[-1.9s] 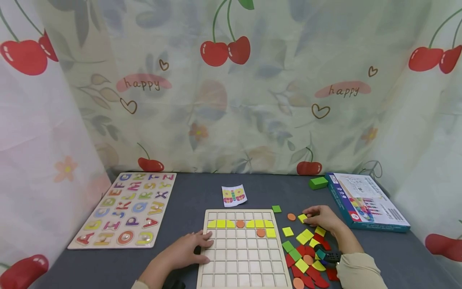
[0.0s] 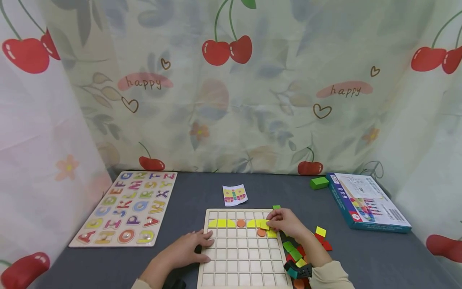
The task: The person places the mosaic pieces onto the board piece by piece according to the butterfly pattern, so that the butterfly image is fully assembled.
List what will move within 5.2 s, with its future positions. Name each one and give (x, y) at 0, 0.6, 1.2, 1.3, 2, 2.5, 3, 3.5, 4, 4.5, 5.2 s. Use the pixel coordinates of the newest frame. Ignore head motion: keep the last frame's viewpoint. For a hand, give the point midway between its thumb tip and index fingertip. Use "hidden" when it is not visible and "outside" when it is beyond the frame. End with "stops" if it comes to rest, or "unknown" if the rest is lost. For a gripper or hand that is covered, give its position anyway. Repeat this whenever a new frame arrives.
yellow square tile: (265, 225) (252, 231) stops
green square tile: (276, 207) (276, 207) (276, 207) (276, 207) (276, 209) (278, 209) (272, 212) (251, 225) (241, 232) stops
right hand: (265, 217) (251, 225) (252, 225) (253, 223) (274, 205) (277, 207) (271, 207) (250, 219) (240, 225) (243, 228) (278, 225)

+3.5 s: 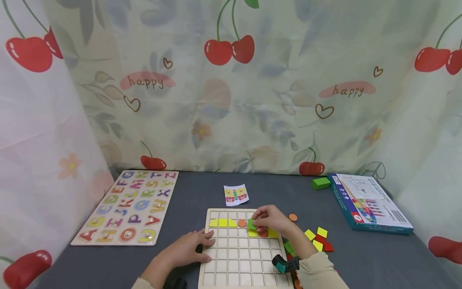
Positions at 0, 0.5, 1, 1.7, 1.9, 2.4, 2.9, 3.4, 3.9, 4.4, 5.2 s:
green square tile: (252, 225) (242, 231) stops
yellow square tile: (290, 231) (290, 231) (290, 231) (290, 231) (290, 231) (289, 232) (287, 234) (285, 227) (259, 224) (234, 230) (233, 232)
right hand: (251, 219) (241, 225) (244, 228) (279, 225) (285, 226) (288, 229) (285, 231) (282, 222) (259, 218) (236, 224) (245, 218)

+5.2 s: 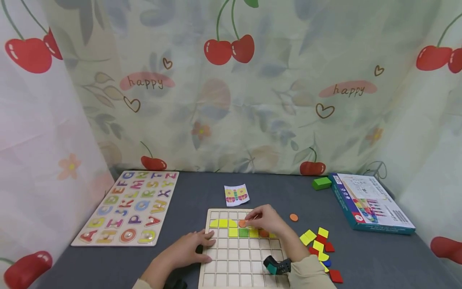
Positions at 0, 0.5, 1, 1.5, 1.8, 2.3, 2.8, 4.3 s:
orange round tile: (294, 218) (293, 217) (293, 217) (293, 217) (289, 217) (274, 214) (246, 218) (223, 232)
right hand: (246, 218) (278, 207) (290, 212) (290, 213) (287, 212) (271, 209) (246, 212) (230, 224)

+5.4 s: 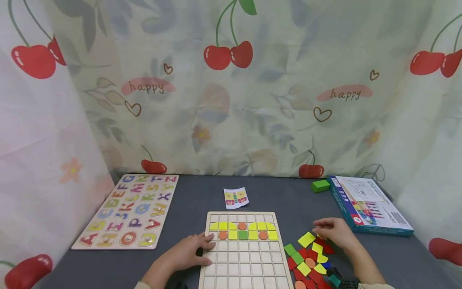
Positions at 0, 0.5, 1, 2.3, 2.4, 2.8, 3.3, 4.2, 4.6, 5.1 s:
yellow square tile: hidden (322, 234) (322, 235) (245, 222) (237, 224) (216, 232) (212, 235) stops
right hand: (310, 224) (319, 231) (320, 232) (245, 216) (239, 218) (219, 225) (214, 229) (267, 225) (300, 237) (317, 253)

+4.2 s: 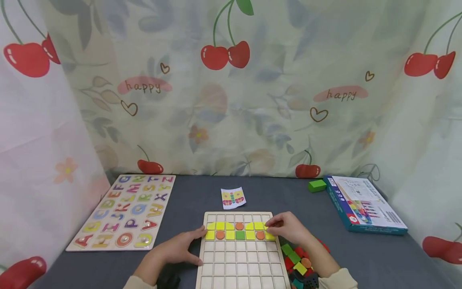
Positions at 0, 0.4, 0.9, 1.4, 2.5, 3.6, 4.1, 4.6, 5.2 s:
yellow quarter-circle tile: (319, 260) (319, 260) (319, 260) (318, 260) (309, 253) (224, 241) (210, 243) stops
right hand: (264, 225) (296, 236) (314, 252) (316, 257) (302, 248) (226, 235) (210, 237) (209, 240) (227, 238)

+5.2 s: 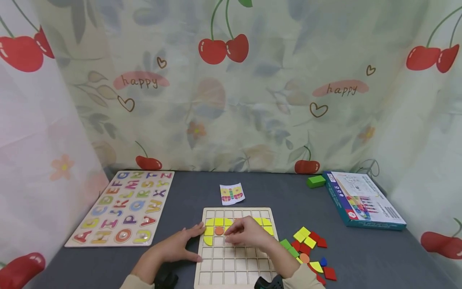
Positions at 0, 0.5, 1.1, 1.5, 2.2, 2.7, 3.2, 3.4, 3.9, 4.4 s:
yellow square tile: (305, 232) (305, 232) (304, 232) (304, 232) (304, 231) (283, 224) (245, 227) (234, 230) (219, 240) (218, 241)
right hand: (226, 234) (262, 231) (295, 226) (300, 228) (299, 224) (280, 216) (245, 220) (235, 224) (221, 233) (220, 234)

